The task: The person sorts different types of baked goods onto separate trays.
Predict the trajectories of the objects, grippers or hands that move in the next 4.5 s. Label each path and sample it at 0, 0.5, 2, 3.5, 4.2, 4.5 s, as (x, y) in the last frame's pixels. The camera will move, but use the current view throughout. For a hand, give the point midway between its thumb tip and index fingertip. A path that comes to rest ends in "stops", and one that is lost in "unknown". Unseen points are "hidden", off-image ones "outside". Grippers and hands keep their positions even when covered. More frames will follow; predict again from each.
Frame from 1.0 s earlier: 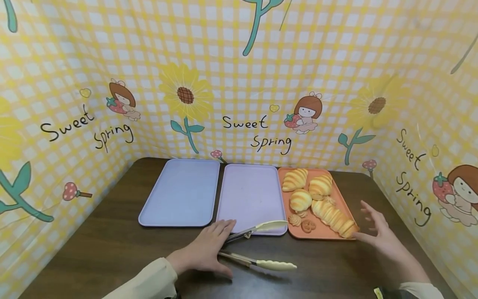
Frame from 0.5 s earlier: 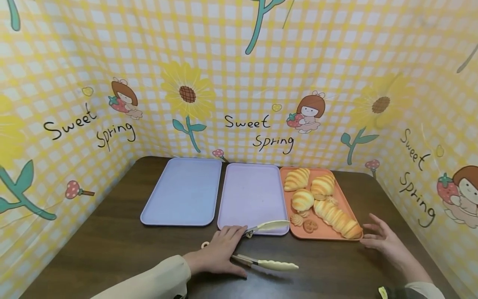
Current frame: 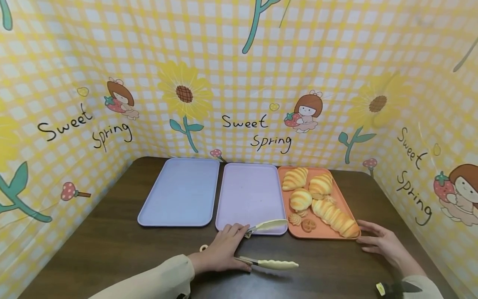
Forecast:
metal tongs with cream tips: (251, 247) (252, 239) (276, 201) (274, 197) (262, 177) (258, 174)
small round striped bun: (301, 199) (301, 199) (301, 199) (301, 193) (294, 168) (290, 162)
left hand: (243, 244) (246, 237) (269, 205) (268, 200) (261, 180) (257, 175)

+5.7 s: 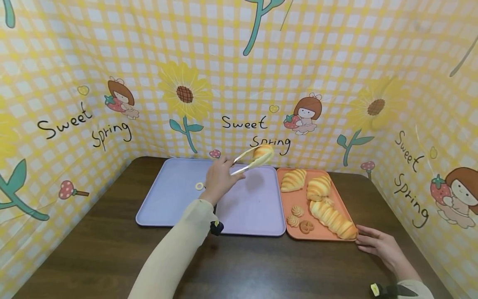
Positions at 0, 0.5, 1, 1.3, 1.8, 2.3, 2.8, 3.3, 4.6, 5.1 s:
metal tongs with cream tips: (234, 169) (230, 169) (228, 171) (226, 172) (222, 172) (218, 175) (212, 176) (206, 177) (178, 178) (160, 179)
small round striped bun: (263, 154) (257, 155) (254, 158) (252, 159) (247, 160) (242, 162) (236, 164) (229, 165) (200, 165) (181, 164)
left hand: (233, 171) (229, 171) (227, 172) (225, 173) (221, 175) (216, 176) (210, 176) (204, 177) (176, 178) (159, 178)

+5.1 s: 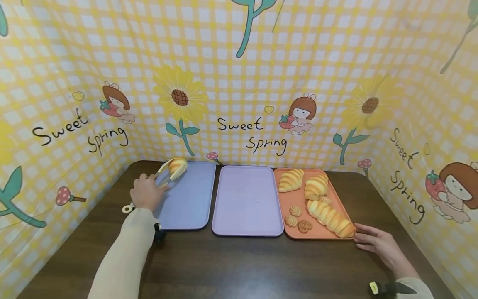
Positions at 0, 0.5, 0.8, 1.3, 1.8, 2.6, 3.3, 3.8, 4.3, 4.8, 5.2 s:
metal tongs with cream tips: (157, 182) (151, 187) (151, 187) (149, 189) (151, 191) (164, 179) (215, 187) (248, 195) (271, 204) (285, 209) (292, 207)
small round striped bun: (178, 167) (169, 172) stops
left hand: (156, 181) (149, 187) (149, 191) (147, 194) (149, 195) (162, 178) (210, 186) (241, 195) (265, 206) (279, 211) (286, 209)

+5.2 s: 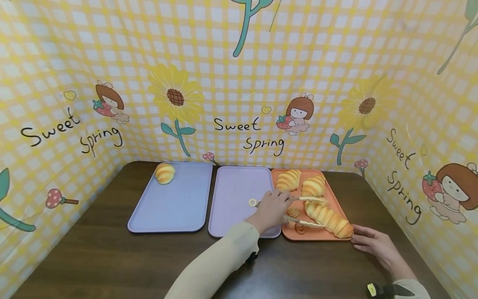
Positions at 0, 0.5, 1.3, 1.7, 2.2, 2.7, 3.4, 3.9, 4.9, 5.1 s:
metal tongs with cream tips: (290, 208) (292, 206) (293, 206) (292, 207) (288, 204) (284, 203) (269, 198) (248, 196) (198, 189) (187, 189)
long ridged bread loaf: (329, 219) (328, 219) (329, 216) (332, 215) (335, 208) (331, 206) (315, 200) (292, 193) (241, 178) (231, 177)
left hand: (284, 210) (286, 204) (285, 207) (284, 206) (283, 204) (279, 205) (264, 200) (243, 196) (196, 190) (186, 189)

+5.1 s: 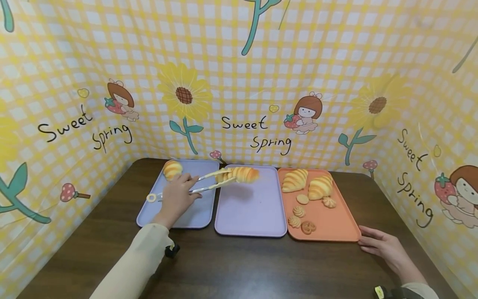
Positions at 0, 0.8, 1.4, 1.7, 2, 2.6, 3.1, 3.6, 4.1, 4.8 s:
metal tongs with cream tips: (194, 186) (167, 180) (160, 176) (161, 176) (162, 176) (164, 183) (164, 192) (164, 191) (180, 184) (221, 182)
long ridged bread loaf: (238, 175) (206, 169) (197, 168) (197, 171) (197, 172) (196, 176) stops
left hand: (194, 186) (166, 180) (160, 176) (160, 175) (161, 177) (163, 185) (164, 194) (163, 193) (175, 185) (216, 185)

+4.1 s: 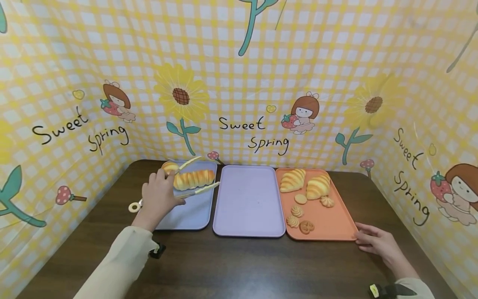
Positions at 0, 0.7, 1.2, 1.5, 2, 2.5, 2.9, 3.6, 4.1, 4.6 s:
metal tongs with cream tips: (178, 185) (219, 183) (247, 185) (253, 186) (264, 189) (273, 190) (274, 190) (272, 189) (271, 189) (267, 186)
left hand: (173, 187) (214, 186) (240, 187) (248, 189) (257, 191) (266, 194) (268, 193) (267, 192) (266, 191) (261, 187)

